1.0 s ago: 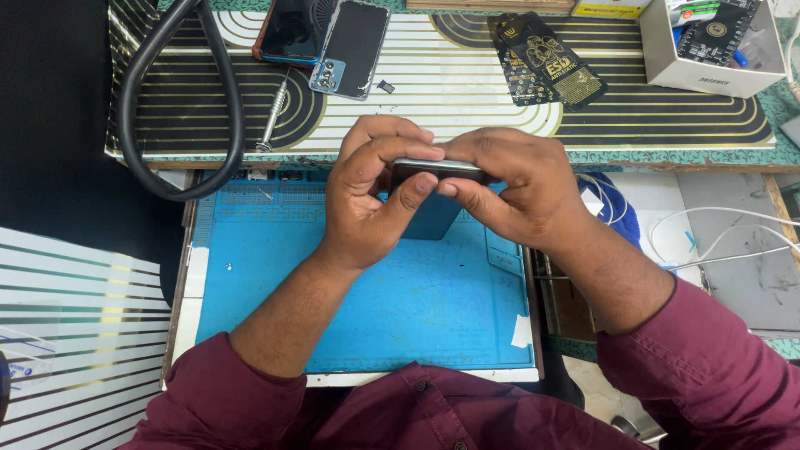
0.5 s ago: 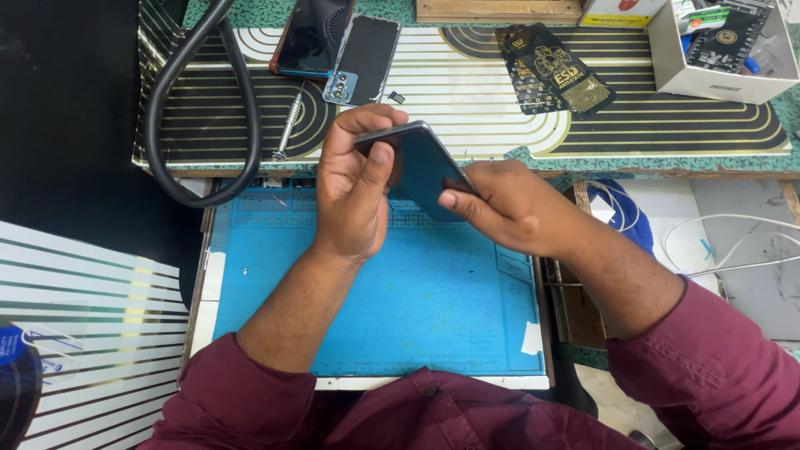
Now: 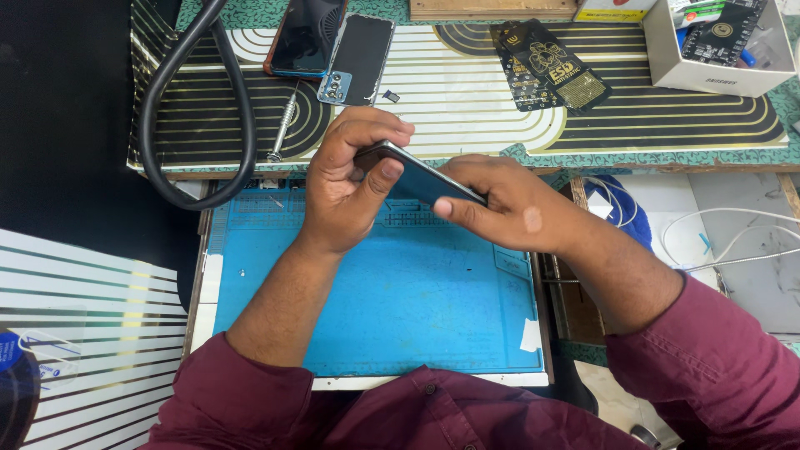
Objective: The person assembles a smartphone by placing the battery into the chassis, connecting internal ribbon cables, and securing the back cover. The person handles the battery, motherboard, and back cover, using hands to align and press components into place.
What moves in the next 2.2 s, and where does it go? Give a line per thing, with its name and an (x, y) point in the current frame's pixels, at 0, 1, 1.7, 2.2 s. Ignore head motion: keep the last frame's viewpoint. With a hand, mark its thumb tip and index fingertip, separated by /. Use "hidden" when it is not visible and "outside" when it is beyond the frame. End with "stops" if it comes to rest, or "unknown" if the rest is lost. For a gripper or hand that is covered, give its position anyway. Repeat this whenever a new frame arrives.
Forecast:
smartphone with exposed internals: (429, 181) (447, 155) stops
left hand: (401, 168)/(399, 147) (410, 155)/(400, 98) (421, 168)/(414, 111) (421, 170)/(407, 106)
right hand: (438, 211)/(442, 203) (440, 193)/(448, 108) stops

